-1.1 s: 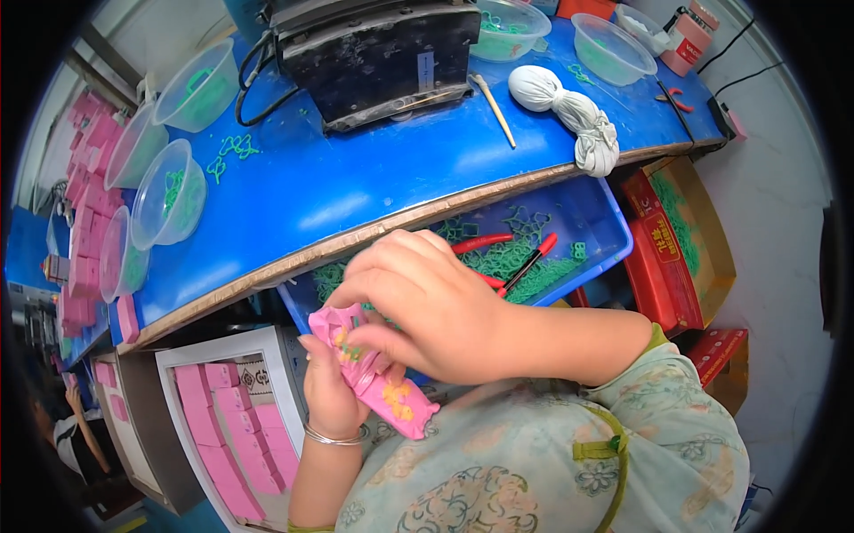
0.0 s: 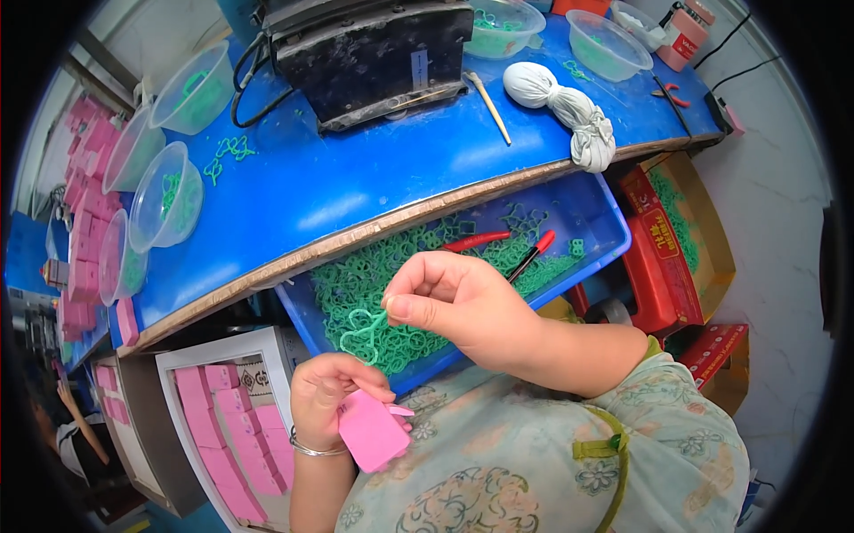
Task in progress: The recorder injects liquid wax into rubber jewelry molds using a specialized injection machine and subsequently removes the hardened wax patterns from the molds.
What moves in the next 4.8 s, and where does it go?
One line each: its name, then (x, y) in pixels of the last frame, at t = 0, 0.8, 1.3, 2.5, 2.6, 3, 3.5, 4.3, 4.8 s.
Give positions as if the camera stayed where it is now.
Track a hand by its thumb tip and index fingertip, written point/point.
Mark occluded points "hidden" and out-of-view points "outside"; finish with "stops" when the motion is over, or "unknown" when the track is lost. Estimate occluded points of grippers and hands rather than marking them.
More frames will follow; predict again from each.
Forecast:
pink rubber jewelry mold: (371, 428) (384, 363) (380, 372) (383, 390) (382, 390) (382, 392) (380, 392) (352, 389) (353, 361)
green wax jewelry pattern: (363, 333) (364, 349) (351, 353) (352, 360) (352, 360) (354, 364) (355, 363) (374, 301) (484, 6)
left hand: (312, 388)/(368, 372) (359, 355)/(357, 341) (349, 359)/(348, 346) (351, 363)/(346, 346) (352, 364)/(348, 348) (352, 362)/(350, 342) (352, 363)/(347, 343) (294, 340)/(332, 326) (356, 367)/(362, 334)
right hand: (388, 311)/(385, 306) (378, 324)/(380, 312) (373, 331)/(369, 318) (374, 364)/(369, 345) (373, 365)/(371, 346) (375, 369)/(374, 350) (379, 366)/(377, 349) (410, 301)/(417, 288) (485, 83)/(485, 58)

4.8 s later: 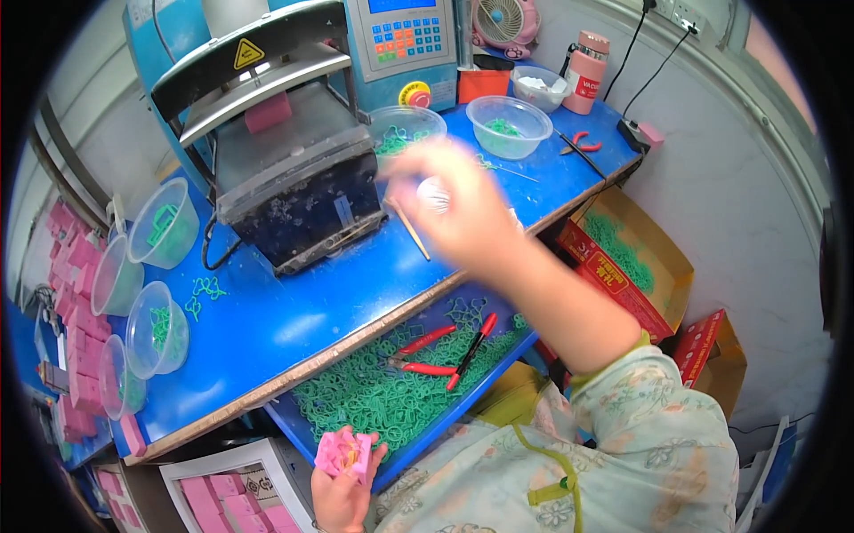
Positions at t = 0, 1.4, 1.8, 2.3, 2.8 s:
pink rubber jewelry mold: (344, 454) (369, 452) (373, 456) (369, 449) (358, 452)
left hand: (347, 458)/(348, 431) (338, 441)/(338, 428) (334, 445)/(330, 431) (352, 443)/(346, 425) (359, 442)/(344, 425)
right hand: (399, 220)/(397, 196) (359, 427)/(368, 418) (361, 437)/(370, 425) (363, 429)/(369, 420) (364, 436)/(355, 423)

